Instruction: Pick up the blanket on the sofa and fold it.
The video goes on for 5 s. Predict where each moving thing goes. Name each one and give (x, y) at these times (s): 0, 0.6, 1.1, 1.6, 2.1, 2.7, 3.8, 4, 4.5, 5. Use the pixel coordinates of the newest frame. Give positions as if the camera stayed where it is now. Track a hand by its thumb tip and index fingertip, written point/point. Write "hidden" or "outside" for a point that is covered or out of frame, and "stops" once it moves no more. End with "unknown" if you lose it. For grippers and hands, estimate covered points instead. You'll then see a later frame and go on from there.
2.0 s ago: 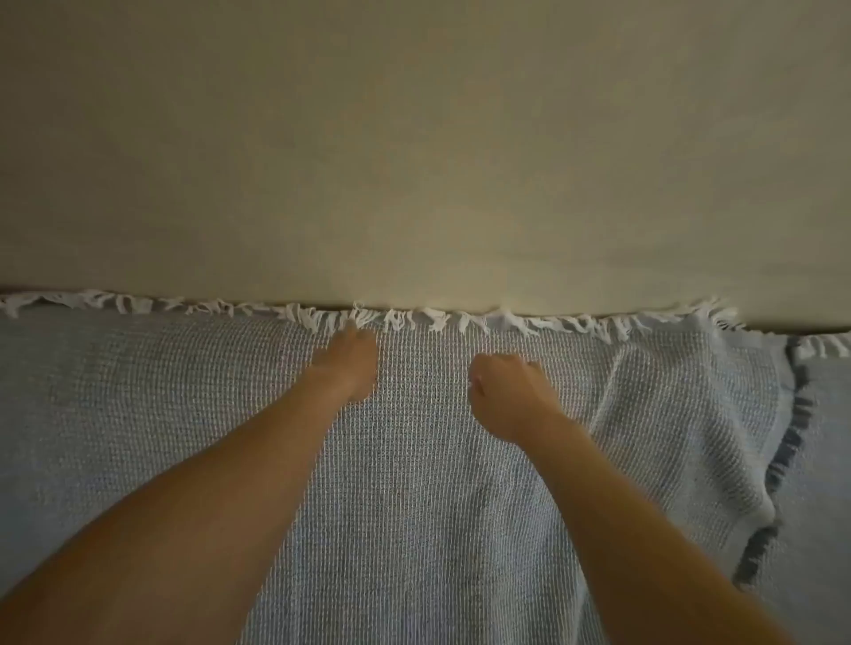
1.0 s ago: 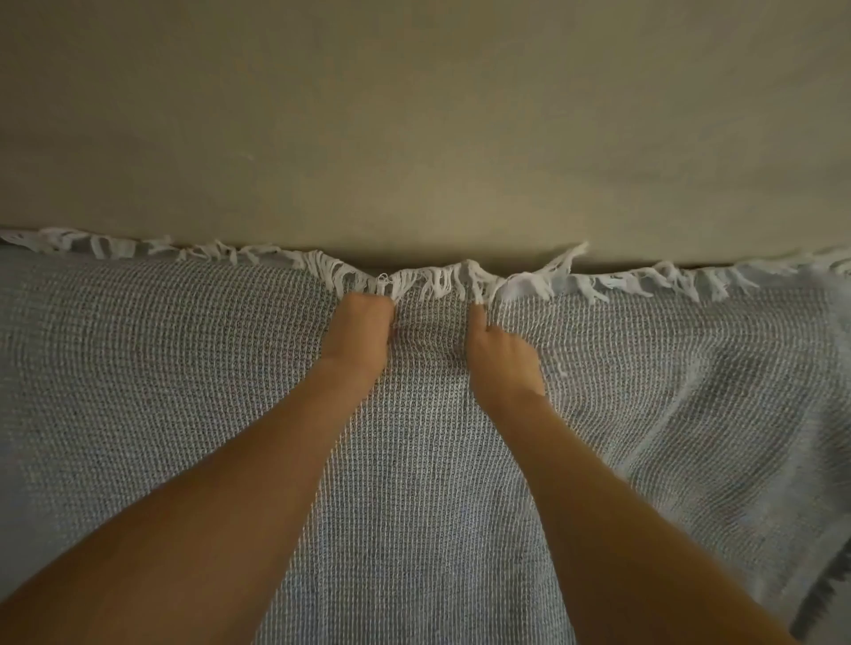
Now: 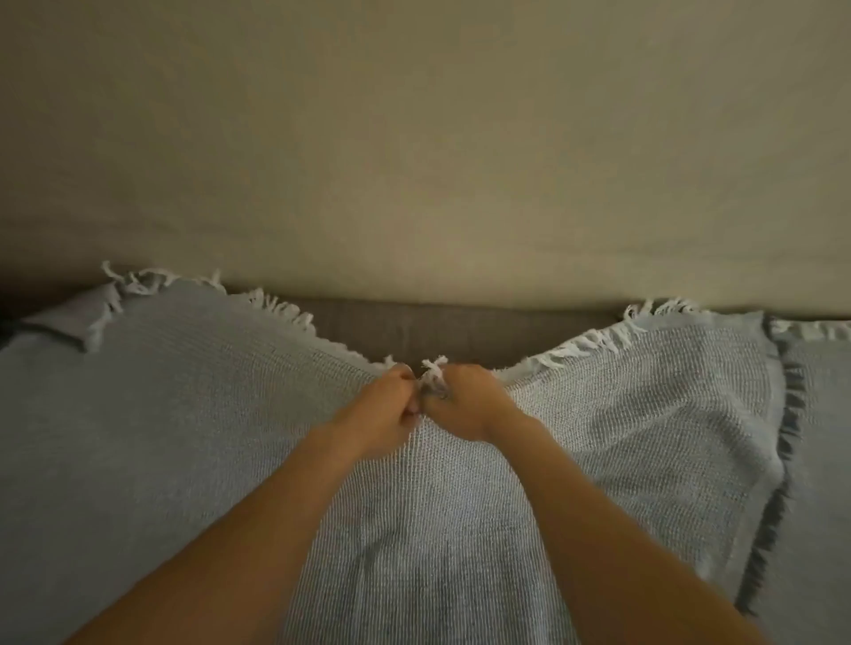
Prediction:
grey-blue fringed woven blanket: (412, 505) outside outside hidden hidden hidden hidden hidden outside hidden
left hand: (413, 412)/(411, 417) (395, 432)/(382, 445) (303, 421)/(269, 479) (351, 526)/(283, 637) outside outside outside outside (254, 563)/(293, 532) outside/(290, 634)
right hand: (425, 398)/(440, 404) (444, 479)/(462, 457) (591, 584)/(608, 555) outside/(532, 530) outside outside outside (400, 620)/(347, 644) (554, 560)/(550, 437) outside

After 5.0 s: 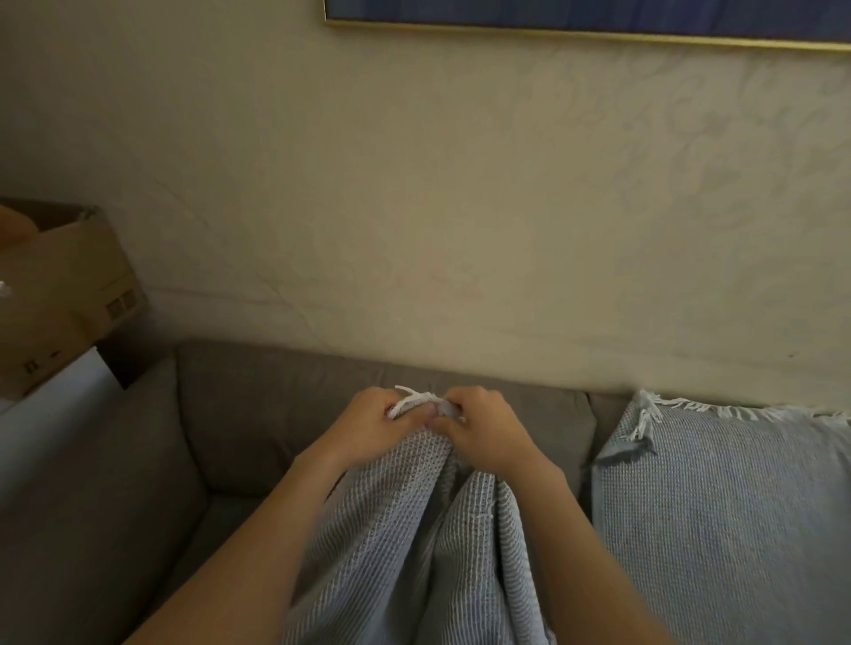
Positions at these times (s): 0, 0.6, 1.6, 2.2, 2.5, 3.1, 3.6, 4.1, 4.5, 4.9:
grey-blue fringed woven blanket: (425, 539) (420, 538) (402, 543) (411, 524) (397, 543) (410, 535) (425, 572) (457, 602) (466, 610) (468, 588)
left hand: (434, 406)/(409, 431) (412, 412)/(387, 424) (422, 399)/(404, 414) (369, 383)/(362, 405) (400, 400)/(383, 412) (361, 408)/(362, 417) (363, 416)/(367, 458) (423, 440)/(453, 435) (469, 471)/(495, 441) (455, 428)/(458, 441)
right hand: (433, 417)/(457, 429) (488, 383)/(475, 384) (419, 416)/(416, 397) (498, 387)/(484, 380) (409, 428)/(417, 368) (495, 407)/(491, 415) (496, 460)/(527, 459) (511, 499)/(515, 502) (498, 478)/(471, 443) (499, 449)/(492, 425)

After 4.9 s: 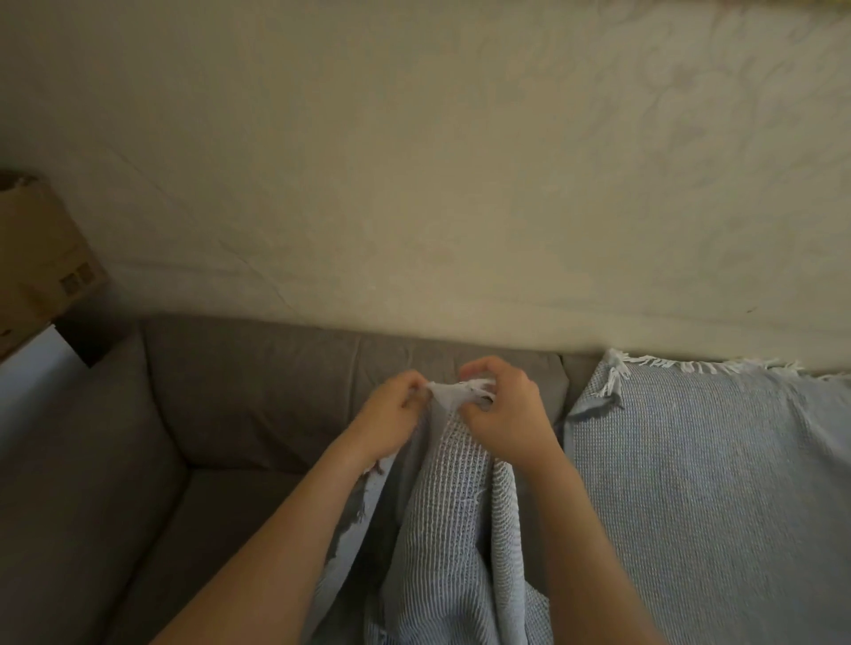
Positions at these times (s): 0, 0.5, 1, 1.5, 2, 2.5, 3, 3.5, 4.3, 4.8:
grey-blue fringed woven blanket: (439, 532) (422, 498) (414, 427) (387, 399) (400, 476) (403, 509) (405, 518) (402, 520) (407, 527) (405, 519)
left hand: (426, 386)/(429, 399) (347, 301)/(354, 297) (331, 240)/(335, 234) (366, 254)/(363, 246) (413, 366)/(422, 346) (385, 372)/(394, 373) (354, 381)/(371, 364) (382, 392)/(384, 376) (441, 452)/(413, 461) (433, 413)/(424, 423)
right hand: (467, 403)/(461, 380) (453, 437)/(479, 444) (441, 274)/(423, 279) (444, 266)/(440, 291) (420, 371)/(428, 384) (425, 435)/(438, 439) (418, 464)/(457, 476) (452, 398)/(439, 399) (462, 403)/(466, 386) (460, 384)/(448, 383)

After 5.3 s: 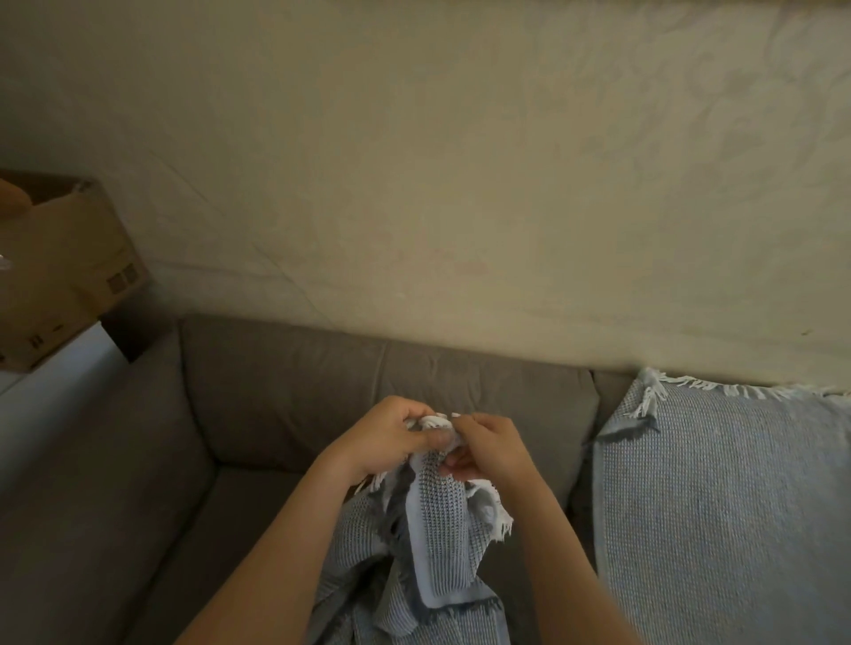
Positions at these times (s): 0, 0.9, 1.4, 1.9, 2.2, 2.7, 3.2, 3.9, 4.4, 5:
left hand: (452, 435)/(450, 431) (417, 414)/(412, 415) (417, 421)/(427, 417) (435, 429)/(444, 424) (430, 426)/(438, 424) (442, 430)/(447, 429) (430, 430)/(444, 426) (417, 425)/(434, 415) (426, 416)/(444, 414) (416, 402)/(436, 396)
right hand: (455, 422)/(446, 443) (470, 437)/(462, 454) (460, 462)/(446, 437) (452, 430)/(448, 417) (450, 462)/(445, 418) (445, 440)/(453, 410) (448, 445)/(444, 419) (432, 437)/(416, 434) (435, 418)/(430, 410) (455, 428)/(453, 410)

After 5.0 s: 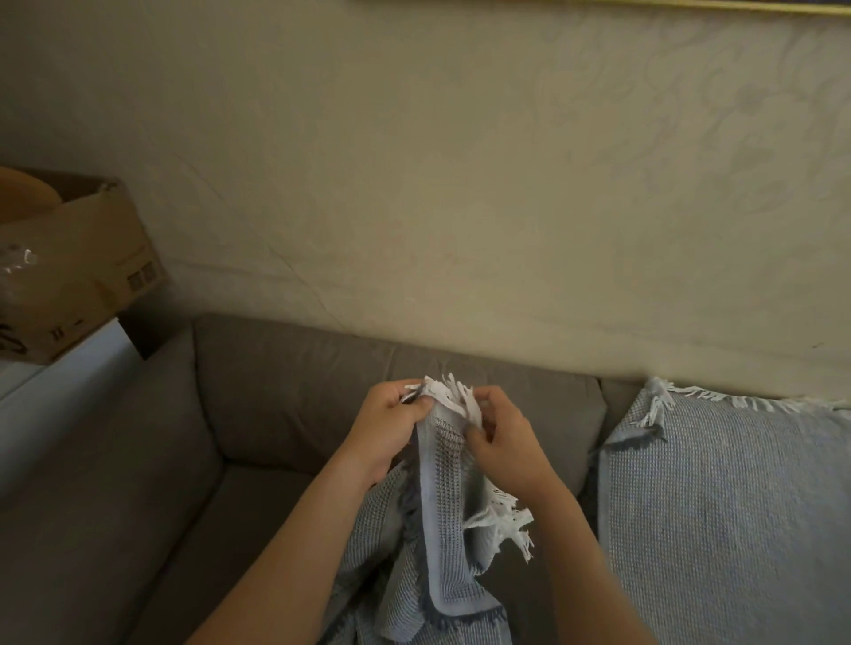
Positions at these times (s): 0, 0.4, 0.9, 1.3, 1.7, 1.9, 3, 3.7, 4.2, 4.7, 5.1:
grey-blue fringed woven blanket: (428, 532) (432, 499) (423, 494) (420, 492) (426, 489) (423, 494) (413, 514) (449, 506) (442, 500) (413, 483) (394, 436)
left hand: (430, 400)/(449, 395) (436, 346)/(450, 344) (427, 336)/(437, 339) (420, 334)/(430, 328) (418, 324)/(425, 313) (424, 318)/(431, 311) (375, 330)/(378, 320) (428, 366)/(414, 342) (444, 355)/(455, 363) (433, 328)/(433, 326) (393, 245)/(391, 237)
right hand: (467, 426)/(466, 408) (508, 388)/(505, 392) (462, 398)/(476, 396) (457, 425)/(451, 412) (484, 422)/(470, 417) (441, 425)/(446, 429) (457, 452)/(464, 448) (495, 349)/(502, 376) (461, 350)/(458, 348) (440, 353)/(451, 341) (432, 337)/(445, 344)

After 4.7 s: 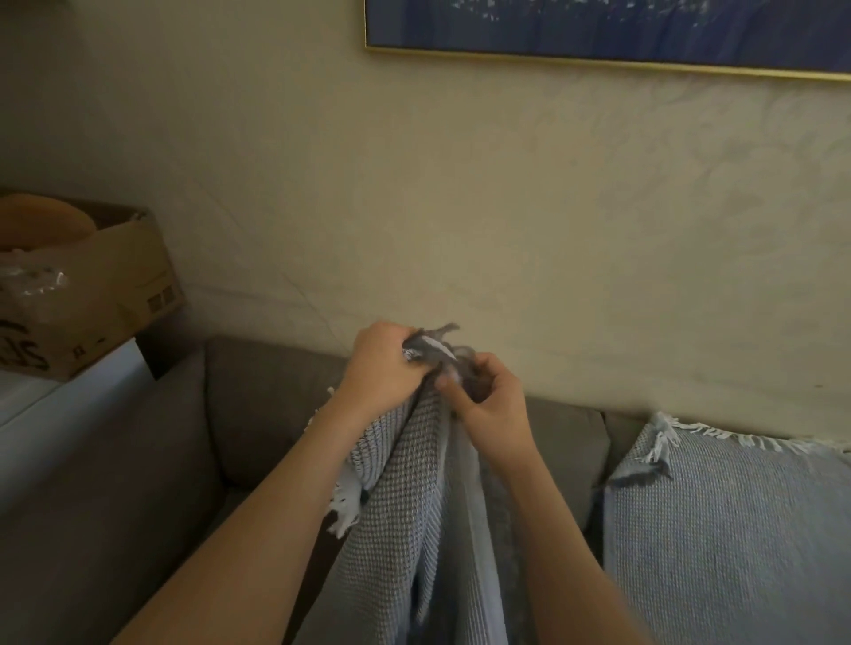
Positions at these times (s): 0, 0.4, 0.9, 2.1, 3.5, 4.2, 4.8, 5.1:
grey-blue fringed woven blanket: (412, 505) (396, 458) (414, 415) (394, 493) (387, 485) (389, 481) (393, 483) (401, 479)
left hand: (436, 356)/(436, 354) (400, 278)/(399, 271) (337, 210)/(337, 204) (376, 346)/(391, 331) (371, 311)/(375, 321) (379, 308)/(383, 316) (370, 314)/(379, 311) (358, 307)/(367, 303)
right hand: (442, 379)/(453, 368) (435, 364)/(447, 372) (423, 289)/(419, 299) (403, 401)/(418, 415) (421, 433)/(432, 446) (408, 457)/(423, 450) (426, 470)/(438, 466) (439, 457)/(460, 461)

